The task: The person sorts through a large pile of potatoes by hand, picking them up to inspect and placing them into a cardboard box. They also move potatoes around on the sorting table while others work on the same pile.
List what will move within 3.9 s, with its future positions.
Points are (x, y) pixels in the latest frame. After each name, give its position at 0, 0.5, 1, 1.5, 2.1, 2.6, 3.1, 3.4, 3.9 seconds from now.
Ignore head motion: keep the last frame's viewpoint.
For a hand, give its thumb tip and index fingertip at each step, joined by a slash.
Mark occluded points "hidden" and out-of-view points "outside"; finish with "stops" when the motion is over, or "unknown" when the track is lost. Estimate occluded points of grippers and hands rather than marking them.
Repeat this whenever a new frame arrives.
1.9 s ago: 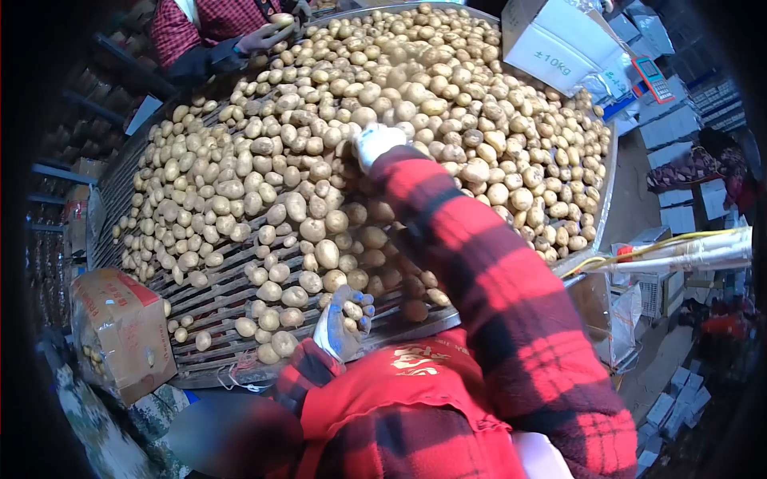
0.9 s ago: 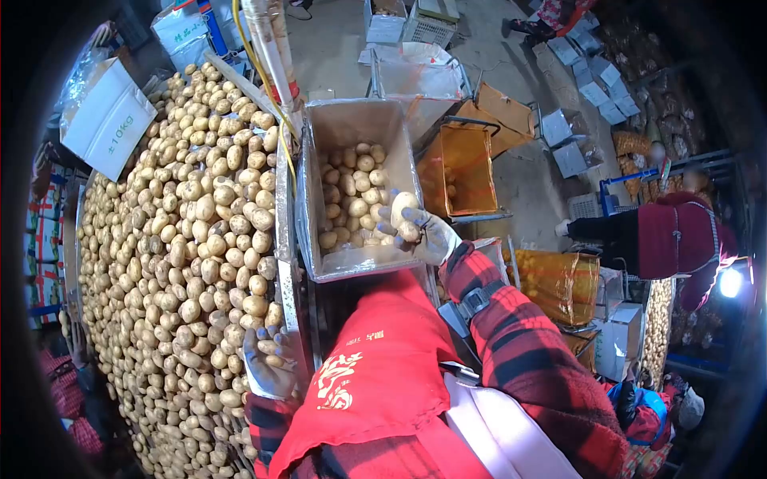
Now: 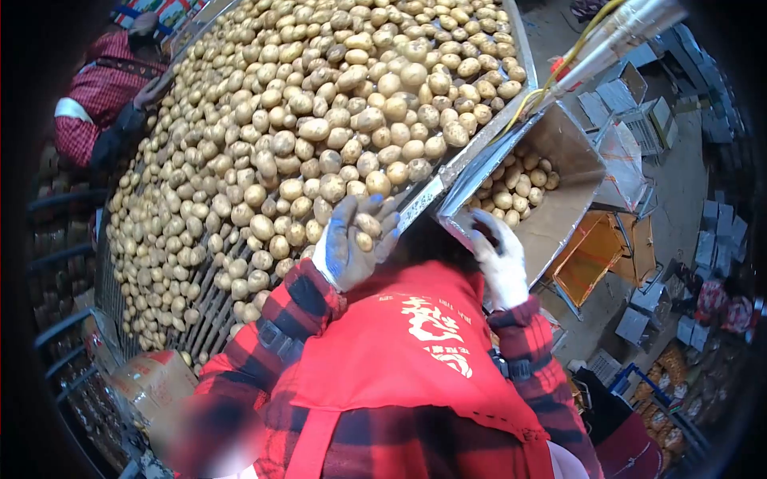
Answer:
handful of small potatoes: (366, 231) (454, 187) hidden hidden hidden hidden hidden hidden hidden
round yellow potato: hidden hidden hidden hidden hidden hidden (277, 221) (286, 212) (420, 163)
tan potato: hidden hidden hidden hidden hidden hidden hidden (347, 128) (440, 191)
left hand: (347, 195)/(373, 198) (386, 215)/(393, 192) (353, 230)/(360, 216) (312, 212)/(296, 184) (306, 206)/(293, 182) (336, 230)/(321, 203) (254, 205)/(274, 191) (272, 199)/(279, 183) (354, 210)/(349, 168)
right hand: (475, 238)/(476, 214) (475, 169)/(455, 160) (546, 126)/(564, 114) (285, 147)/(266, 137) (285, 39)/(275, 33) (273, 159)/(268, 152) (327, 110)/(326, 83) (346, 109)/(343, 101) (431, 172)/(420, 142)

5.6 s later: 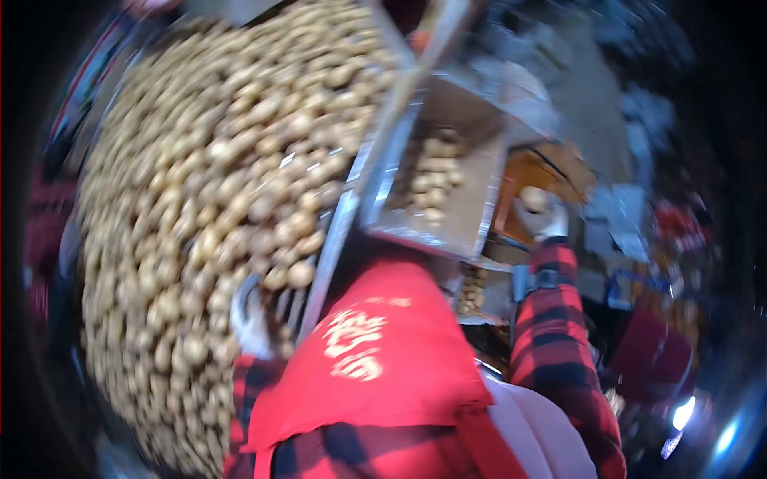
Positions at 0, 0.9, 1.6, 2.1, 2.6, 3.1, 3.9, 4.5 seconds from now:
round tan potato: hidden hidden (162, 327) (217, 252) (381, 186) hidden hidden hidden
left hand: (255, 291)/(256, 280) (297, 347)/(276, 334) (178, 397)/(162, 395) (122, 384)/(116, 371) (214, 308)/(204, 294) (218, 308)/(209, 296) (166, 293)/(149, 285) (169, 286)/(156, 286)
right hand: (526, 195)/(523, 190) (209, 361)/(197, 360) (156, 333)/(152, 316) (197, 222)/(189, 251) (372, 169)/(364, 164) (249, 267)/(213, 256) (161, 122)/(154, 107) (236, 193)/(216, 181)

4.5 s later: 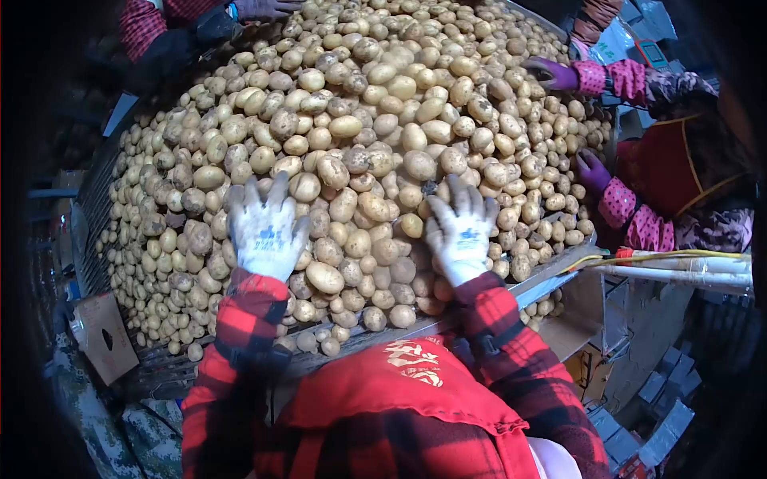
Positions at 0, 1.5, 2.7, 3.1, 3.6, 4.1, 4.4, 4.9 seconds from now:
small oblong yellow potato: hidden hidden hidden hidden (513, 253) (504, 431) hidden hidden
left hand: (301, 220)/(287, 205) (386, 190)/(386, 170) (419, 284)/(429, 253) (415, 284)/(425, 255) (414, 280)/(430, 251) (414, 278)/(438, 254) (411, 282)/(432, 252) (357, 265)/(358, 233)
right hand: (434, 223)/(432, 198) (411, 165)/(404, 152) (555, 242)/(562, 230) (414, 134)/(413, 126) (518, 265)/(515, 231) (516, 431)/(512, 421) (513, 389)/(523, 382) (423, 227)/(423, 188)

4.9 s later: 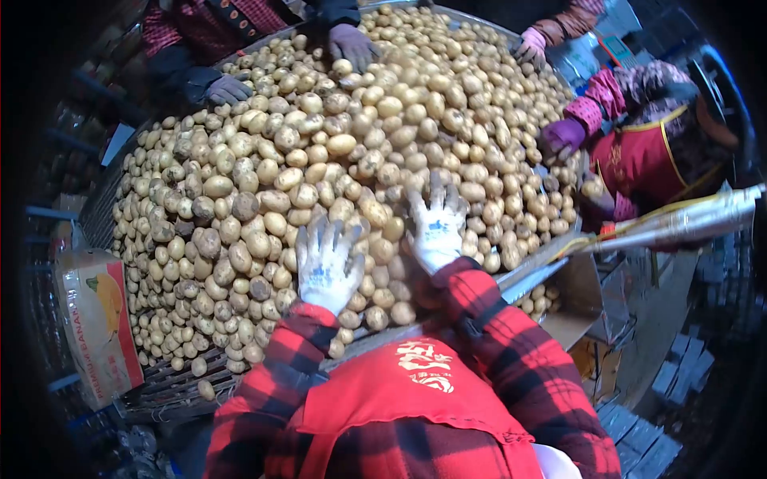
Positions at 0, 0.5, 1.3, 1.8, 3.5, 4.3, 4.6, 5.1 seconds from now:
round pale potato: hidden hidden hidden hidden (294, 260) (285, 265) (285, 268) (292, 320)
left hand: (357, 260)/(356, 229) (358, 256)/(355, 223) (362, 206)/(352, 177) (366, 229)/(366, 210) (291, 257)/(290, 237) (266, 251)/(288, 234) (271, 251)/(291, 239) (280, 291)/(313, 294)
right hand: (415, 224)/(411, 188) (417, 107)/(407, 95) (385, 173)/(372, 148) (398, 235)/(383, 210) (298, 240)/(274, 208) (239, 154)/(234, 143) (267, 142)/(265, 135) (302, 224)/(286, 218)

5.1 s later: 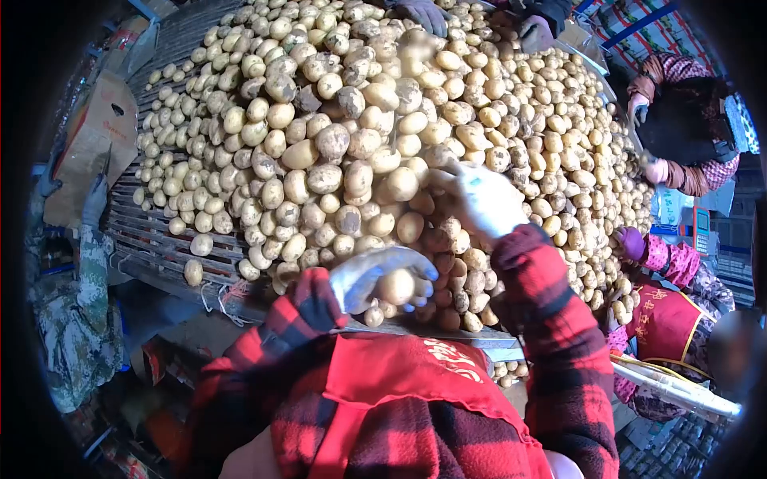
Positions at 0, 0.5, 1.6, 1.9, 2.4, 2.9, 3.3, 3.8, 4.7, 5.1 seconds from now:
round pale potato: (397, 286) (364, 273) (551, 387) hidden hidden hidden hidden hidden hidden hidden
round dirt-speckled potato: hidden hidden hidden hidden (519, 222) (512, 309) (521, 300) (515, 330) (500, 334) (529, 385)
left hand: (410, 254)/(430, 273) (365, 236)/(394, 250) (465, 314)/(480, 302) (452, 308)/(469, 298) (474, 276)/(479, 258) (483, 265)/(483, 258) (465, 218)/(468, 212) (456, 217)/(464, 211) (522, 308)/(514, 292) (457, 261)/(468, 245)
right hand: (448, 199)/(436, 181) (390, 176)/(382, 160) (560, 396)/(543, 372) (559, 344)/(573, 337) (523, 225)/(512, 213) (511, 321)/(522, 279) (533, 313)/(529, 272) (536, 320)/(524, 309) (524, 316)/(503, 290) (543, 378)/(550, 372)

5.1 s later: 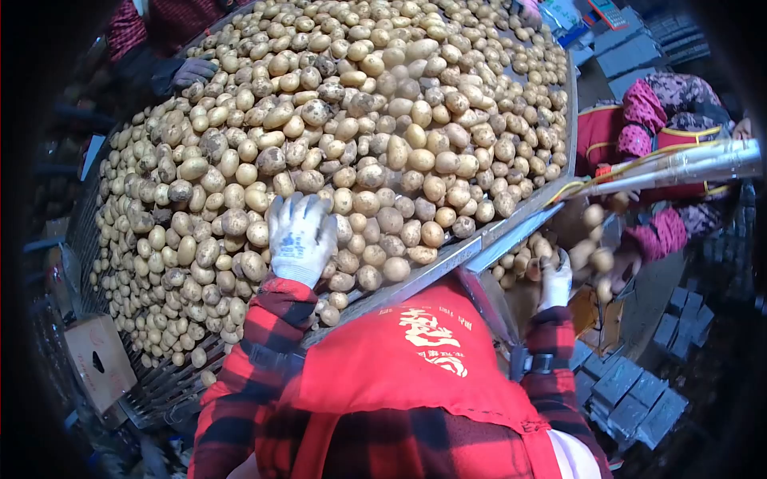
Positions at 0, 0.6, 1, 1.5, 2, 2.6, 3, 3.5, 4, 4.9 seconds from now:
large round pale potato: hidden hidden hidden hidden hidden hidden (356, 157) (321, 197) (312, 205) (493, 254)
round pale potato: hidden hidden hidden hidden hidden hidden hidden (328, 161) (313, 172) (501, 229)
left hand: (334, 223)/(331, 203) (344, 218)/(335, 196) (342, 212)/(334, 192) (335, 212)/(330, 193) (334, 199)/(335, 181) (313, 155)/(333, 145) (333, 136)/(347, 139) (304, 150)/(325, 141) (287, 168)/(319, 151) (504, 215)/(514, 224)
right hand: (542, 252)/(548, 240) (359, 128)/(338, 103) (361, 66)/(350, 47) (442, 52)/(437, 24) (359, 99)/(350, 75) (370, 78)/(365, 72) (346, 43)/(346, 27) (323, 106)/(301, 90) (273, 74)/(260, 60) (531, 236)/(514, 212)

